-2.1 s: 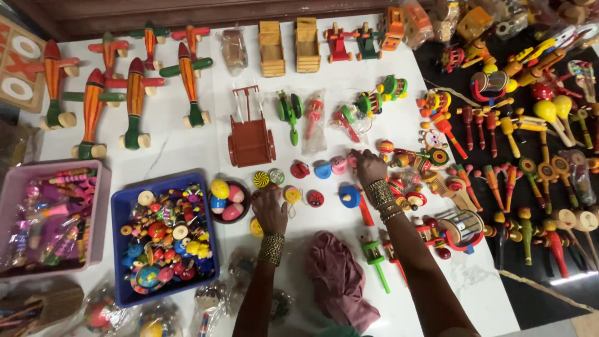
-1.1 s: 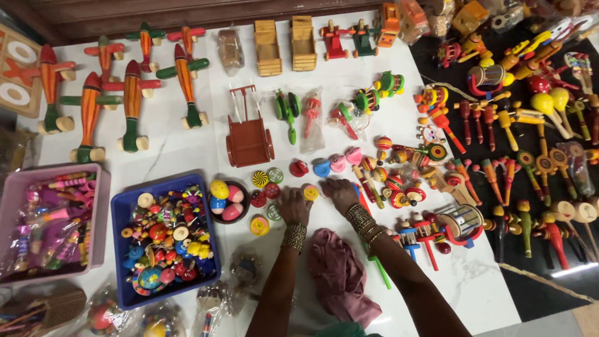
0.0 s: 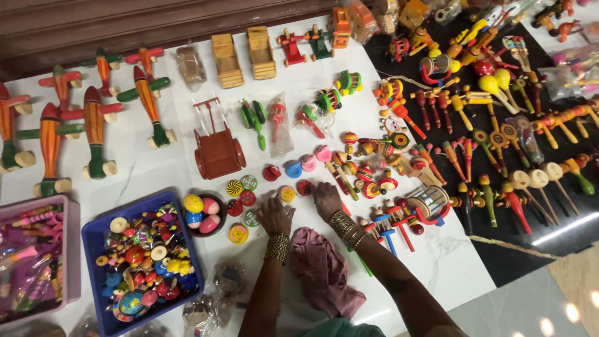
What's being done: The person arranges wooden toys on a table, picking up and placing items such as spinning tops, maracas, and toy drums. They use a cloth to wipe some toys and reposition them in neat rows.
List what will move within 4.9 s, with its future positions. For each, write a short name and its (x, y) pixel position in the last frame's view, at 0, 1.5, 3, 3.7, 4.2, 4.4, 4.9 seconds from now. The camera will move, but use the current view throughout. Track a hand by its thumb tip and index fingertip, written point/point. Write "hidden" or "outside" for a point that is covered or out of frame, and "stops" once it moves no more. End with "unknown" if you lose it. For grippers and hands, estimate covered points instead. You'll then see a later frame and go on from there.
blue disc rattle with red handle: hidden (389, 275) hidden (397, 265) stops
red yo-yo with black spots: (304, 187) (317, 184) stops
mauve cloth: (323, 272) (309, 303) (308, 302) (304, 295) stops
left hand: (297, 205)/(276, 189) (314, 281)/(309, 258) (326, 298)/(318, 273) (319, 289)/(313, 269) (317, 293)/(310, 276) (319, 294)/(311, 275) (319, 298)/(311, 274)
right hand: (313, 196)/(309, 181) (364, 266)/(364, 248) (393, 263)/(390, 244) (277, 186)/(279, 171) (262, 163)/(264, 160) (265, 165)/(265, 160) (300, 190)/(296, 179)

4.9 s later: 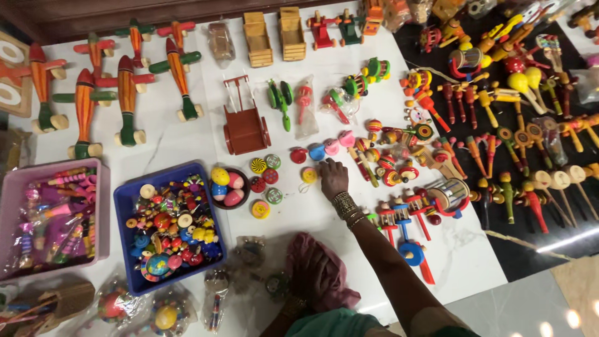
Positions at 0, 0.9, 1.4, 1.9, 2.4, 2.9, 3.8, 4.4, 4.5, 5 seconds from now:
yellow yo-yo: (309, 175) (309, 173) (320, 172) (327, 167) stops
yellow spiral-patterned spinning top: (257, 165) (257, 165) (257, 165) (257, 165) (270, 170) (284, 176) (301, 176) (301, 176) hidden hidden
green patterned spinning top: (272, 161) (272, 161) (272, 161) (272, 161) (283, 166) (295, 172) (315, 172) stops
green patterned spinning top: (273, 196) (273, 196) (273, 196) (273, 196) (273, 196) (273, 196) (273, 196) (273, 196) (273, 196) (276, 183)
left hand: (333, 276)/(327, 252) (318, 187)/(311, 163) (322, 170)/(320, 155) (274, 161)/(271, 142) (264, 154)/(261, 140) (291, 175)/(281, 153) (313, 182)/(297, 148) (283, 186)/(268, 163) (283, 192)/(264, 173) (281, 183)/(273, 165)
right hand: (321, 172)/(318, 160) (336, 156)/(339, 150) (320, 174)/(317, 159) (299, 174)/(296, 160) (264, 162)/(260, 150) (295, 174)/(291, 159) (312, 178)/(310, 152) (299, 183)/(294, 161) (287, 186)/(277, 165) (267, 170)/(259, 157)

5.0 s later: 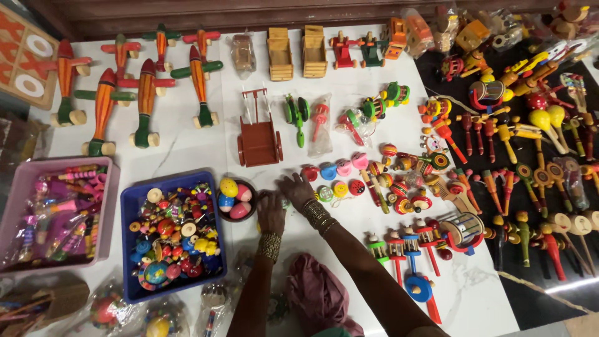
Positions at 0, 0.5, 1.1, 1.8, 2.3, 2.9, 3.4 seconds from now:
green patterned spinning top: (284, 201) (283, 190) (283, 177) stops
dark red spinning top: hidden hidden (268, 200) (285, 193) (283, 191) (285, 188) (281, 192)
yellow spinning top with red markings: hidden hidden (262, 230) (290, 212) (296, 197) (297, 186) (299, 191)
mauve cloth: (318, 293) (318, 293) (318, 293) (318, 293) (318, 293) (318, 293) (315, 308)
left hand: (289, 202)/(282, 182) (287, 182)/(281, 159) (268, 190)/(271, 181) (296, 194)/(279, 176) (281, 188)/(274, 174) (290, 191)/(281, 169) (296, 275)/(289, 263)
right hand: (276, 186)/(269, 173) (287, 181)/(279, 166) (262, 235)/(262, 214) (282, 218)/(293, 200) (291, 205)/(298, 188) (300, 192)/(299, 171) (318, 278)/(320, 257)

